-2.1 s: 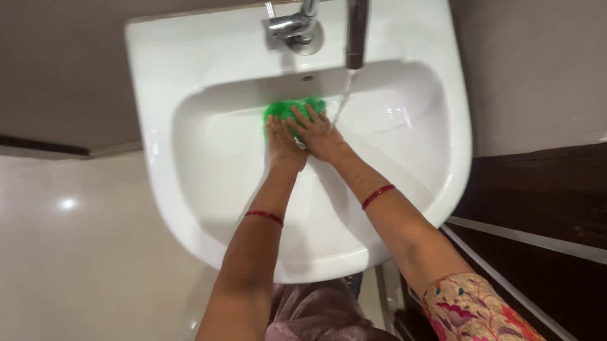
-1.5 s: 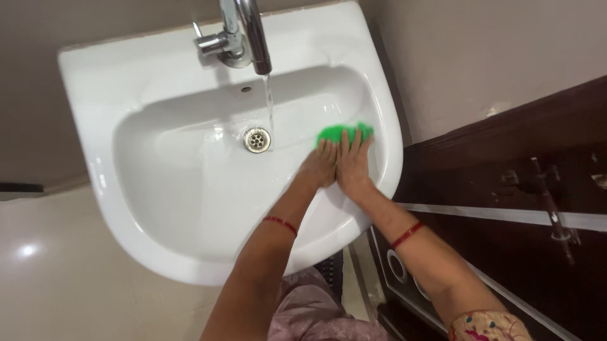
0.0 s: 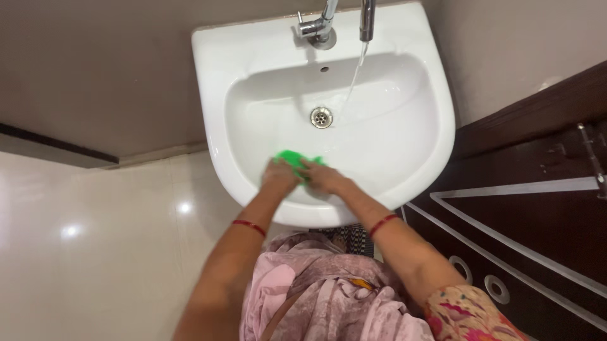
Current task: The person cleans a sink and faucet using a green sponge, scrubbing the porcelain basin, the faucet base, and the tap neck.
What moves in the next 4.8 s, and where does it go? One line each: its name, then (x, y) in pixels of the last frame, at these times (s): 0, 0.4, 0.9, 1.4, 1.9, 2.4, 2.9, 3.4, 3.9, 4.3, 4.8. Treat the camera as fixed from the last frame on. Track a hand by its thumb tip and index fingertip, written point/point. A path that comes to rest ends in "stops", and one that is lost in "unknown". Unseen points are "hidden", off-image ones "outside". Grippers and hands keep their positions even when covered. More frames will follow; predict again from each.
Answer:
green scrubbing sponge: (297, 164) (350, 167) (336, 177) (311, 187) (374, 188) (317, 208) (374, 189) (287, 191) (237, 138) (234, 79) (286, 40)
left hand: (301, 180)/(291, 169) (349, 183)/(341, 189) (336, 183)/(328, 177) (313, 191)/(298, 191) (372, 202)/(361, 180) (311, 219)/(307, 201) (370, 203)/(359, 195) (282, 205)/(282, 186) (252, 165)/(240, 137) (238, 105)/(232, 81) (289, 61)/(284, 40)
right hand: (306, 182)/(295, 168) (355, 179)/(354, 179) (345, 184)/(347, 184) (317, 194)/(315, 188) (380, 200)/(373, 183) (322, 224)/(321, 201) (378, 205)/(369, 185) (291, 206)/(294, 190) (253, 167)/(245, 140) (250, 104)/(235, 83) (284, 76)/(282, 47)

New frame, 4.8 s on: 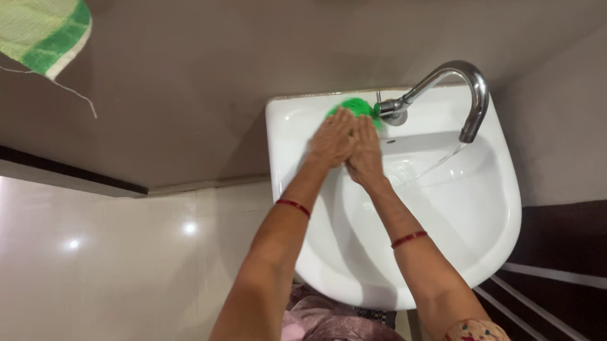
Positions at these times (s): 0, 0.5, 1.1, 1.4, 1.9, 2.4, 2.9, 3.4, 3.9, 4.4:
green scrubbing sponge: (355, 113) (326, 130) (425, 131) (436, 138) (422, 119) (435, 110) (466, 121) (496, 171) (481, 128) (483, 204)
left hand: (354, 133)/(351, 111) (322, 161)/(320, 132) (428, 164)/(426, 135) (426, 164)/(427, 143) (423, 152)/(424, 124) (438, 136)/(434, 115) (447, 163)/(458, 135) (453, 194)/(492, 178) (453, 159)/(476, 133) (456, 211)/(492, 205)
right hand: (345, 145)/(349, 119) (341, 159)/(329, 137) (431, 143)/(430, 135) (447, 165)/(433, 138) (416, 142)/(416, 121) (416, 132)/(409, 120) (462, 141)/(458, 120) (472, 188)/(497, 170) (457, 163)/(485, 125) (453, 216)/(486, 207)

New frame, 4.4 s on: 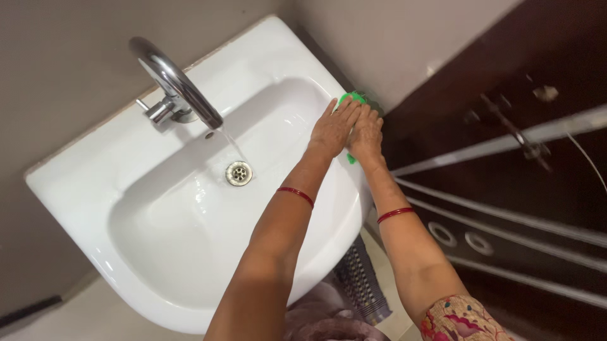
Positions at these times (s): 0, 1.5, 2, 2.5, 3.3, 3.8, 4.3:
green scrubbing sponge: (355, 110) (345, 207) (320, 240) (320, 229) (250, 274) (322, 259) (286, 265)
left hand: (338, 132)/(362, 106) (331, 229)/(351, 206) (317, 248)/(325, 235) (311, 263)/(311, 228) (244, 288)/(239, 267) (330, 282)/(317, 254) (286, 297)/(285, 275)
right hand: (341, 137)/(360, 110) (325, 221)/(352, 199) (319, 231)/(326, 222) (336, 244)/(315, 229) (245, 286)/(243, 257) (327, 261)/(319, 242) (294, 282)/(287, 258)

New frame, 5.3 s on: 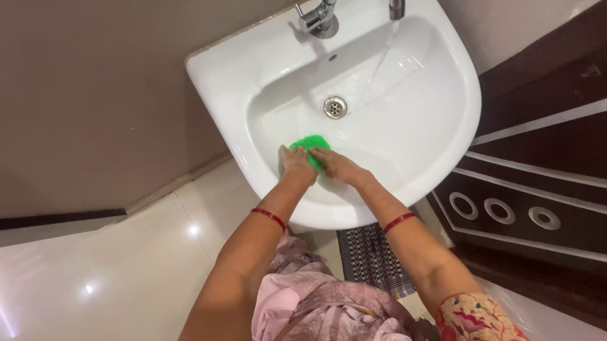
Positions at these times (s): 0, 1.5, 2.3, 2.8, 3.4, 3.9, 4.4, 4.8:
green scrubbing sponge: (311, 151) (354, 160) (371, 95) (310, 110) (333, 106) (381, 121) (333, 156) (336, 161)
left hand: (311, 171)/(307, 149) (354, 181)/(351, 158) (334, 141)/(342, 115) (323, 128)/(332, 98) (335, 129)/(343, 99) (383, 144)/(386, 119) (345, 172)/(350, 158) (339, 178)/(337, 171)
right hand: (324, 172)/(311, 148) (363, 166)/(356, 156) (364, 115)/(371, 95) (322, 128)/(318, 110) (351, 124)/(352, 121) (385, 143)/(386, 127) (350, 176)/(351, 172) (351, 180)/(351, 178)

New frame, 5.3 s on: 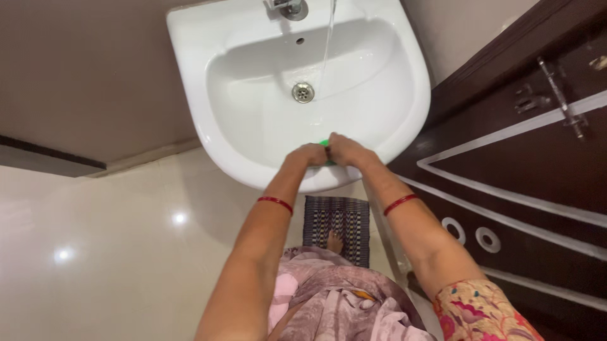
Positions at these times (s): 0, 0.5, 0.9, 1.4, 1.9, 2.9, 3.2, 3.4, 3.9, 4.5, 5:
green scrubbing sponge: (325, 148) (294, 149) (339, 144) (302, 150) (351, 140) (339, 144) (288, 150) (302, 152) (336, 148) (336, 146) (301, 159)
left hand: (327, 159)/(325, 156) (295, 162)/(294, 163) (348, 153)/(343, 151) (306, 154)/(299, 163) (363, 139)/(357, 138) (345, 147)/(338, 155) (287, 160)/(284, 166) (302, 166)/(301, 167) (339, 156)/(331, 160) (343, 156)/(335, 162) (311, 169)/(308, 177)
right hand: (326, 153)/(333, 149) (302, 163)/(310, 162) (355, 151)/(351, 151) (304, 164)/(313, 163) (365, 147)/(361, 145) (346, 153)/(348, 152) (292, 159)/(296, 156) (308, 163)/(315, 162) (342, 156)/(341, 153) (345, 146)/(355, 152) (317, 170)/(305, 162)

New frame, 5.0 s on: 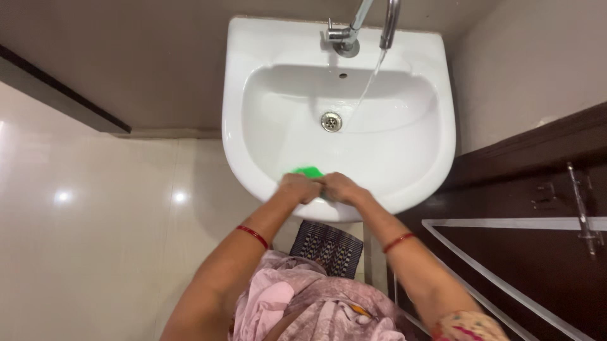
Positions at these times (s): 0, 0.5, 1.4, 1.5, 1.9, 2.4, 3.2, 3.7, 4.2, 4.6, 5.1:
green scrubbing sponge: (307, 175) (293, 154) (313, 164) (312, 153) (293, 156) (285, 139) (330, 163) (369, 158) (369, 152) (388, 111) (392, 136)
left hand: (314, 188)/(309, 194) (302, 173)/(295, 168) (319, 184)/(314, 175) (320, 174)/(314, 158) (305, 175)/(296, 164) (296, 165)/(290, 148) (330, 184)/(331, 170) (369, 177)/(364, 166) (371, 177)/(363, 156) (381, 138)/(379, 116) (387, 161)/(384, 140)
right hand: (320, 190)/(310, 180) (303, 169)/(298, 162) (326, 173)/(314, 166) (323, 165)/(314, 152) (308, 163)/(298, 156) (298, 157)/(290, 142) (341, 174)/(336, 172) (375, 172)/(376, 176) (376, 169)/(372, 163) (386, 132)/(387, 112) (389, 152)/(392, 134)

